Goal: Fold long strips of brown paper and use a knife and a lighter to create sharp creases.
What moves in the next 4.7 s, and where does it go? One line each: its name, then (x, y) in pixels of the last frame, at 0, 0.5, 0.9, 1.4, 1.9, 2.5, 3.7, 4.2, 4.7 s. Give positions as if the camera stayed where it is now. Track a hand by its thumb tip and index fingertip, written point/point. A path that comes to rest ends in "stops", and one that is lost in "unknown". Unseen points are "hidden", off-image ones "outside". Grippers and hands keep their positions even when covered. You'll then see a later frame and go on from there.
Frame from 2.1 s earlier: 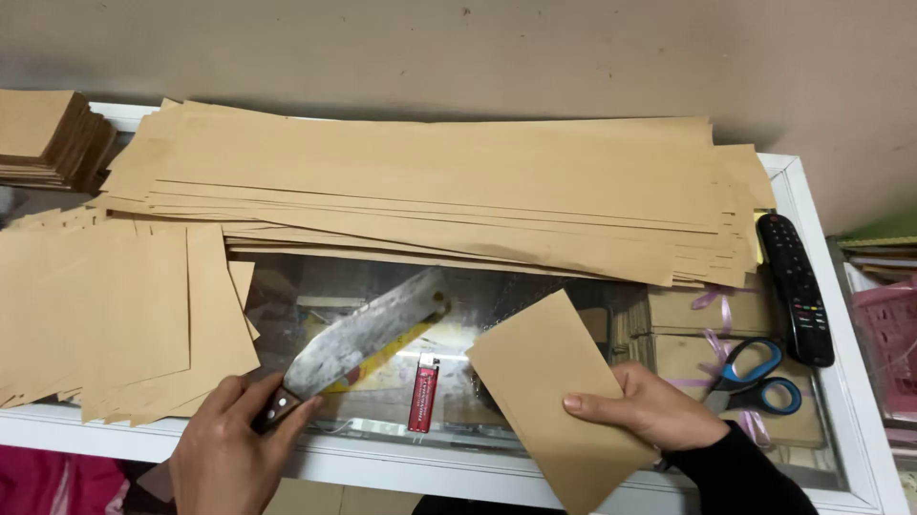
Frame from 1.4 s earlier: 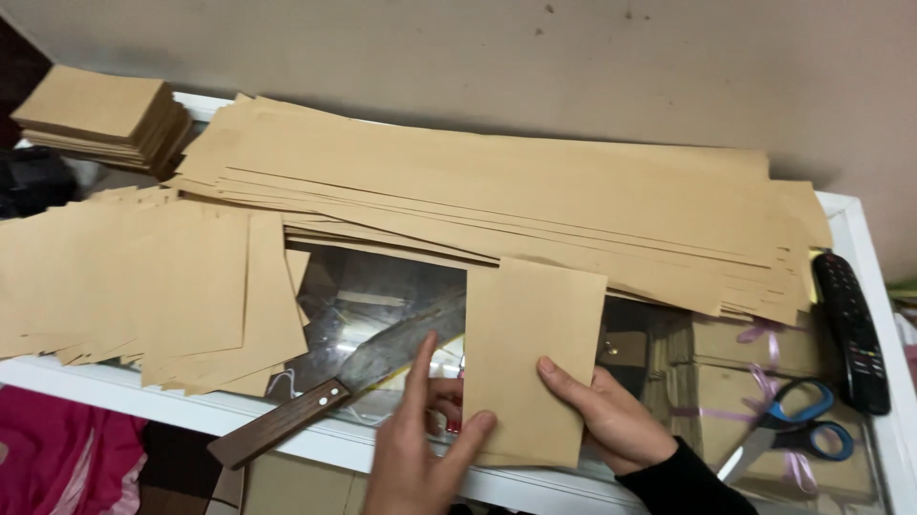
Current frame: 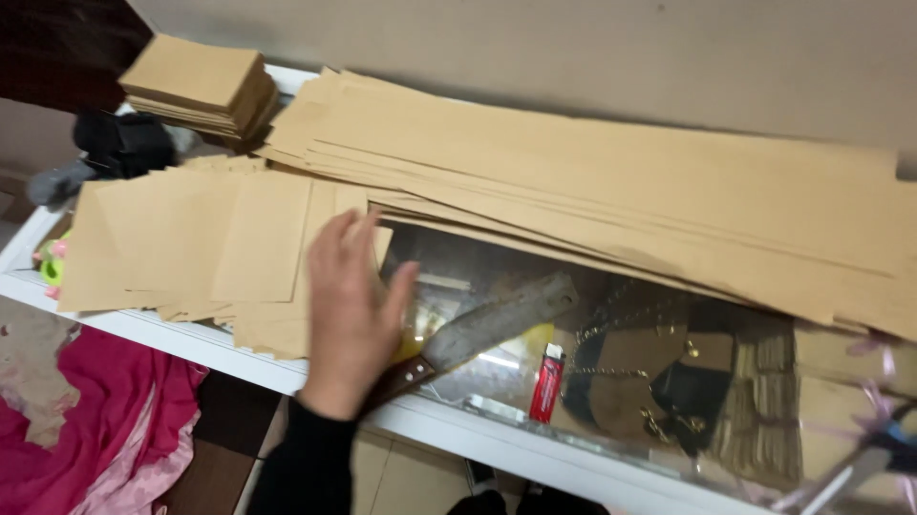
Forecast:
long brown paper strip: (602, 183) (602, 183) (602, 183) (602, 183) (602, 183) (602, 183) (650, 205) (555, 236) (530, 258)
left hand: (412, 271)/(374, 210) (565, 341)/(555, 267) (560, 338)/(548, 270) (564, 328)/(547, 264) (581, 330)/(567, 269) (582, 388)/(580, 346) (573, 344)/(578, 322) (571, 265)/(569, 281) (500, 270)/(480, 284)

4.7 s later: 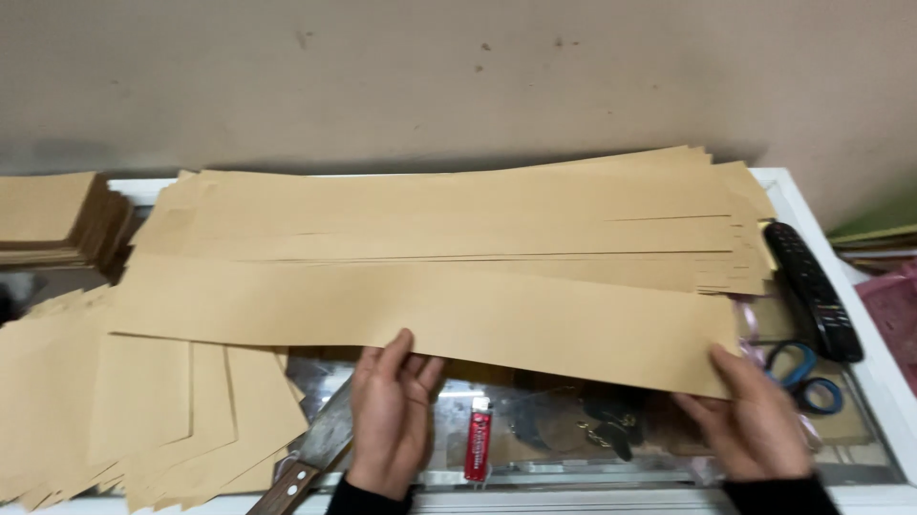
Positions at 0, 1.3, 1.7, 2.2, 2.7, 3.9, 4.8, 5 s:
long brown paper strip: (430, 312) (543, 372) (548, 376) (546, 376) (546, 377) (628, 382) (661, 386) (662, 385)
left hand: (405, 332)/(389, 351) (554, 410)/(585, 355) (604, 431)/(596, 371) (599, 425)/(598, 375) (600, 426)/(601, 379) (458, 430)/(460, 400) (578, 435)/(575, 371) (534, 424)/(527, 363)
right hand: (712, 352)/(706, 335) (678, 382)/(672, 397) (678, 381)/(691, 402) (670, 386)/(693, 409) (672, 387)/(700, 411) (767, 380)/(765, 401) (794, 385)/(805, 407) (794, 386)/(808, 408)

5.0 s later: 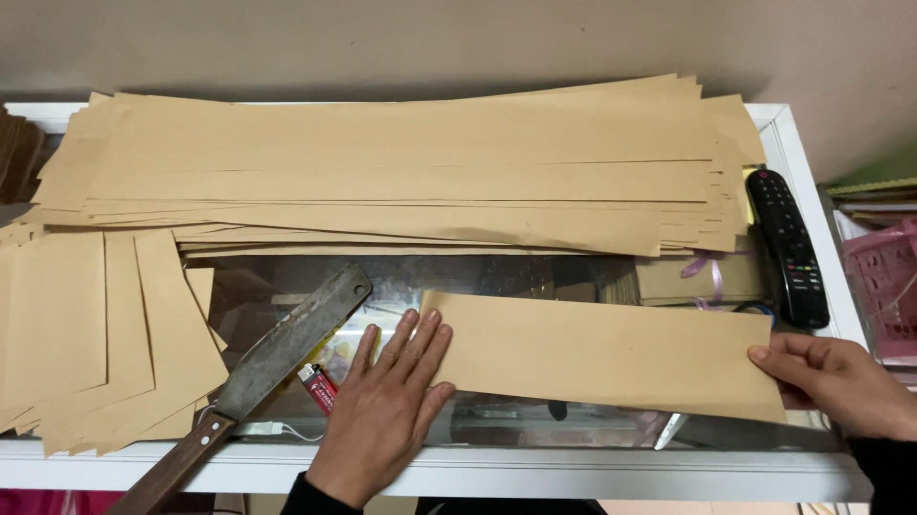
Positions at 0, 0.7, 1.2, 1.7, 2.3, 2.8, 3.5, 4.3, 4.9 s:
red lighter: (321, 389) (321, 389) (326, 383) (331, 377) (372, 349) (400, 294) (398, 328) (350, 400) hidden
long brown paper strip: (599, 352) (584, 351) (586, 350) (583, 348) (586, 347) (587, 347) (583, 352) (583, 348) (565, 405)
left hand: (455, 389)/(451, 326) (450, 388)/(446, 328) (396, 385)/(371, 329) (346, 391)/(323, 336) (385, 359)/(382, 344) (403, 304)/(408, 297) (403, 338)/(402, 333) (355, 400)/(337, 346) (426, 387)/(399, 343)
right hand: (752, 352)/(762, 375) (507, 356)/(500, 329) (454, 369)/(447, 333) (446, 386)/(443, 346) (442, 391)/(434, 345) (440, 393)/(434, 346) (438, 393)/(433, 345) (511, 355)/(523, 279) (506, 374)/(535, 329)

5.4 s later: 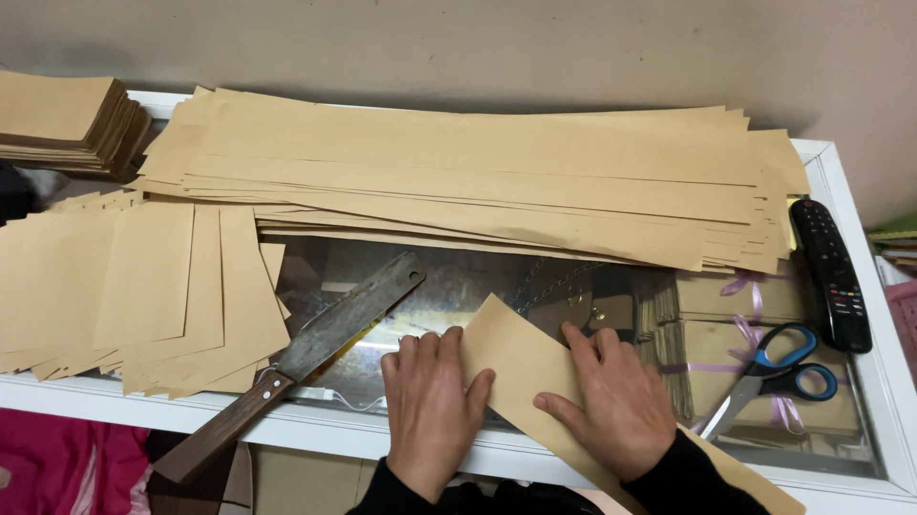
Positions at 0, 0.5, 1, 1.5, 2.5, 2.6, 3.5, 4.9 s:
cleaver knife with wooden handle: (299, 356) (299, 356) (311, 352) (383, 359) (396, 355) (399, 354) (464, 343) (431, 366)
long brown paper strip: (602, 422) (605, 425) (620, 389) (643, 373) (647, 372) (643, 372) (617, 397) (651, 408)
left hand: (491, 372)/(460, 337) (478, 353)/(475, 348) (318, 388)/(284, 358) (385, 398)/(353, 350) (400, 386)/(368, 348) (403, 385)/(373, 348) (473, 369)/(437, 334) (432, 405)/(399, 351)
right hand: (535, 400)/(569, 327) (558, 388)/(559, 398) (601, 348)/(594, 368) (641, 325)/(621, 343) (645, 326)/(627, 345) (640, 330)/(622, 346) (600, 361)/(597, 382) (638, 375)/(626, 388)

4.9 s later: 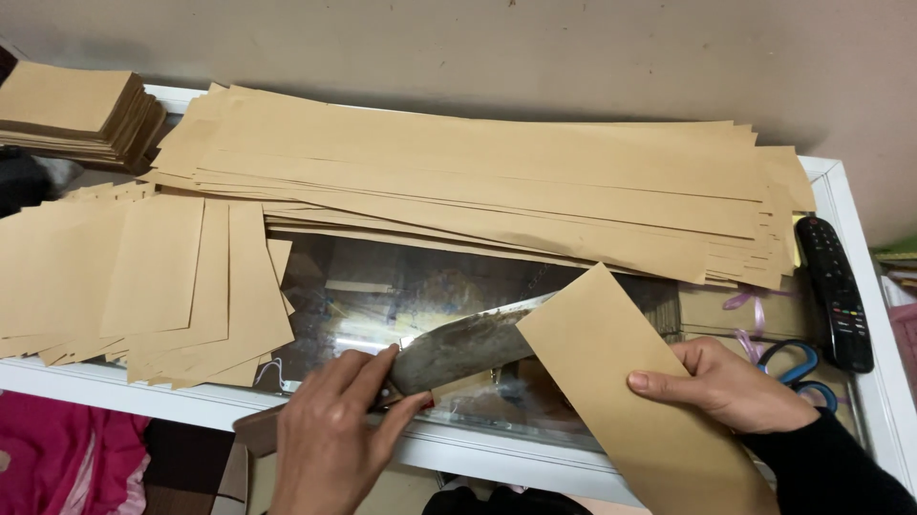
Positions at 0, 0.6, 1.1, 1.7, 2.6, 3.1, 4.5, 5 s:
cleaver knife with wooden handle: (427, 363) (467, 358) (455, 365) (431, 346) (305, 310) stops
long brown paper strip: (645, 415) (619, 421) (627, 423) (627, 431) (588, 336) (553, 352) (526, 348) (527, 349)
left hand: (426, 403)/(396, 348) (472, 387)/(441, 340) (455, 401)/(425, 349) (434, 382)/(403, 337) (425, 374)/(410, 357) (464, 340)/(471, 333) (555, 400)/(567, 345) (591, 414)/(568, 347)
right hand: (632, 382)/(620, 394) (603, 399)/(586, 405) (615, 405)/(602, 416) (614, 415)/(604, 426) (562, 287)/(567, 290) (519, 306)/(538, 323) (596, 353)/(600, 370) (588, 355)/(608, 373)

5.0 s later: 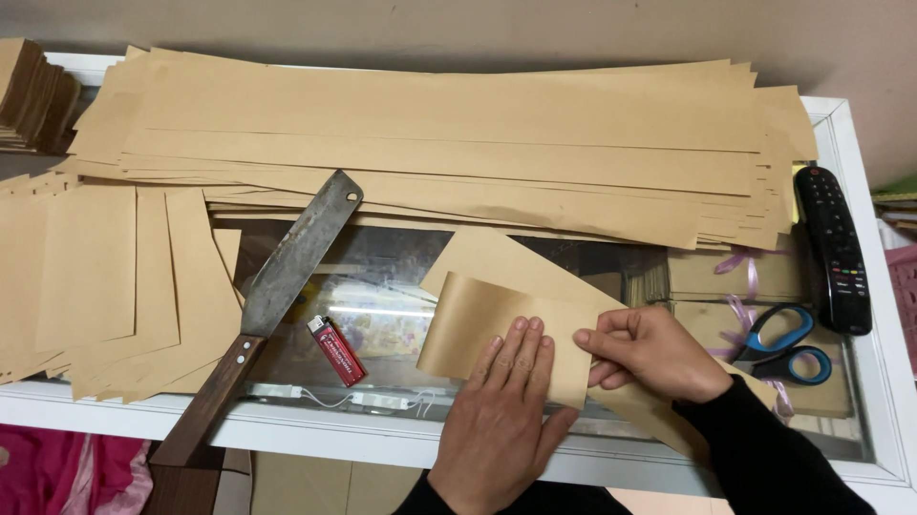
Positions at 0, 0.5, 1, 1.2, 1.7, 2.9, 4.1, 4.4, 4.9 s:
red lighter: (337, 351) (337, 351) (337, 351) (337, 351) (337, 351) (330, 343) (432, 276) (431, 260) (426, 333)
left hand: (578, 409)/(551, 338) (458, 359)/(451, 299) (454, 357)/(454, 299) (455, 357)/(454, 300) (454, 359)/(453, 302) (356, 349)/(312, 317) (432, 288)/(434, 276) (434, 276)/(434, 264) (426, 348)/(427, 336)
right hand: (575, 337)/(596, 355) (581, 337)/(605, 357) (585, 340)/(601, 358) (584, 340)/(601, 359) (582, 337)/(605, 355) (461, 388)/(458, 336) (449, 397)/(449, 342) stops

